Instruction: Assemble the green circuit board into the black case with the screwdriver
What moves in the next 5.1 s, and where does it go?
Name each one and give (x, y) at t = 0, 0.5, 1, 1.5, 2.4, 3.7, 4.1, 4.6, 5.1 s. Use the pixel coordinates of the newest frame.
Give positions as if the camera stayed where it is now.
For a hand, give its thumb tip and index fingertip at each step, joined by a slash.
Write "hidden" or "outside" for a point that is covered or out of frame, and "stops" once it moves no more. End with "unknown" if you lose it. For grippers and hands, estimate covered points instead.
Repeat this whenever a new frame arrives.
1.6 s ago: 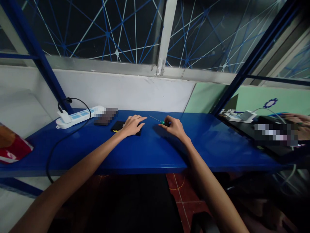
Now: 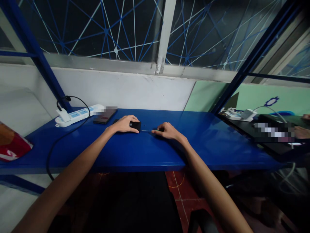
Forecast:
left hand: (139, 132)/(141, 123) (139, 132)/(141, 123) (139, 132)/(140, 123) (139, 132)/(141, 123) (139, 132)/(142, 122) (139, 132)/(141, 122) (139, 132)/(142, 122) (139, 132)/(142, 122) (140, 131)/(143, 130)

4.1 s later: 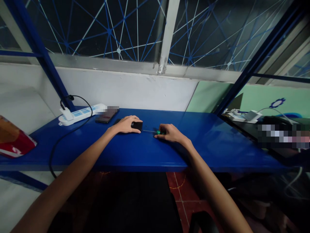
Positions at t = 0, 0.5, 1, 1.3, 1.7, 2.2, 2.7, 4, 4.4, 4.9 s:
green-and-black screwdriver: (158, 133) (157, 131) (158, 131) (158, 131) (157, 131) (158, 130) (159, 130) (162, 125) stops
left hand: (141, 132)/(143, 122) (141, 132)/(144, 122) (141, 131)/(144, 130) (141, 131)/(144, 131) (141, 132)/(143, 131) (142, 131)/(143, 131) (143, 131)/(143, 131) (133, 127)/(132, 117) (136, 123)/(134, 113) (136, 119)/(137, 120)
right hand: (155, 137)/(160, 133) (155, 134)/(161, 134) (157, 130)/(160, 132) (156, 134)/(161, 132) (156, 130)/(160, 133) (156, 133)/(160, 130) (158, 130)/(162, 132) (161, 125)/(166, 129) stops

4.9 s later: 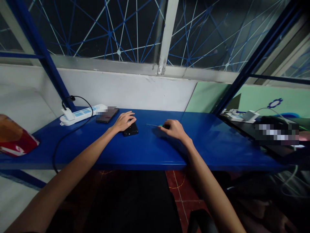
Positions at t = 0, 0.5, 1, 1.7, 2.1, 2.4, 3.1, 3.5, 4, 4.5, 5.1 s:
green-and-black screwdriver: (161, 126) (155, 133) (154, 134) (157, 132) (157, 132) stops
left hand: (136, 119)/(136, 120) (136, 119)/(132, 123) (135, 119)/(131, 123) (137, 121)/(132, 124) (141, 123)/(138, 124) (140, 123)/(138, 123) (140, 124)/(138, 122) (142, 126)/(144, 127) stops
right hand: (159, 126)/(165, 130) (155, 134)/(160, 137) (153, 135)/(158, 137) (155, 135)/(161, 135) (155, 133)/(161, 132) (156, 133)/(162, 134) (157, 133)/(163, 134) (157, 134)/(162, 131) (159, 134)/(162, 131) (159, 133)/(163, 132) (159, 132)/(164, 133)

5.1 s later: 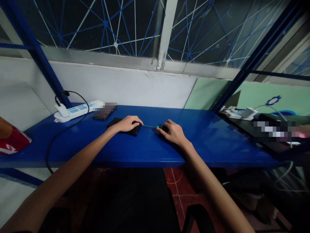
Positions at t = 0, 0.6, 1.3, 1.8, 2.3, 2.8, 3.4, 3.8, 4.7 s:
green-and-black screwdriver: (158, 127) (158, 128) (158, 128) (161, 124) (155, 134) (154, 136) stops
left hand: (140, 123)/(143, 126) (140, 123)/(143, 126) (142, 124)/(143, 125) (142, 120)/(143, 117) (139, 120)/(133, 125) stops
right hand: (157, 129)/(163, 130) (158, 127)/(161, 130) (159, 130)/(162, 127) (161, 126)/(165, 124) (154, 135)/(163, 141) (153, 136)/(163, 142) (155, 134)/(161, 141) (155, 138)/(160, 137) (156, 140)/(160, 137)

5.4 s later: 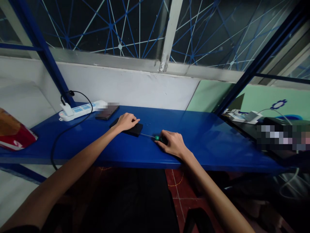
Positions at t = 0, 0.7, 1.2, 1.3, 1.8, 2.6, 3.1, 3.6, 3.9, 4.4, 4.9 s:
green-and-black screwdriver: (156, 138) (157, 137) (157, 137) (157, 138) (157, 137) (157, 136) (157, 138) (157, 138) (159, 137) (162, 133) (168, 131)
left hand: (139, 120)/(133, 125) (139, 120)/(134, 125) (139, 120)/(135, 125) (139, 120)/(134, 125) (140, 120)/(134, 125) (139, 120)/(134, 125) (140, 120)/(134, 126) (140, 120)/(135, 125) (143, 121)/(143, 123) (146, 126)/(145, 126) (133, 131)/(139, 121)
right hand: (156, 140)/(162, 139) (157, 140)/(163, 139) (157, 139)/(161, 139) (157, 140)/(162, 139) (156, 139)/(161, 138) (158, 138)/(162, 139) (159, 140)/(162, 137) (157, 141)/(162, 139) (158, 138)/(164, 139) (161, 135)/(167, 136) (167, 133)/(171, 133)

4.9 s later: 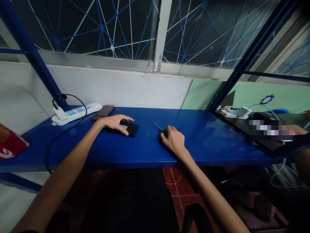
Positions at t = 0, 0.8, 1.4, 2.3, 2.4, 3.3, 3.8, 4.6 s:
green-and-black screwdriver: (163, 131) (170, 133) hidden hidden hidden (158, 110) (143, 102) (140, 108)
black case cover: (123, 127) (126, 110) (140, 106) (131, 112) stops
green circuit board on metal tray: hidden hidden (118, 116) (127, 133) (128, 132) stops
left hand: (129, 132)/(135, 122) (125, 103)/(133, 105) (124, 110)/(126, 113) (131, 130)/(132, 131) (132, 132)/(132, 132) (131, 137)/(137, 126) (137, 120)/(139, 117) (140, 123)/(142, 123)
right hand: (163, 132)/(167, 132) (137, 107)/(144, 114) (146, 103)/(148, 110) (134, 111)/(140, 113) (134, 112)/(139, 111) (160, 115)/(163, 114) (143, 97)/(147, 101) (138, 104)/(144, 107)

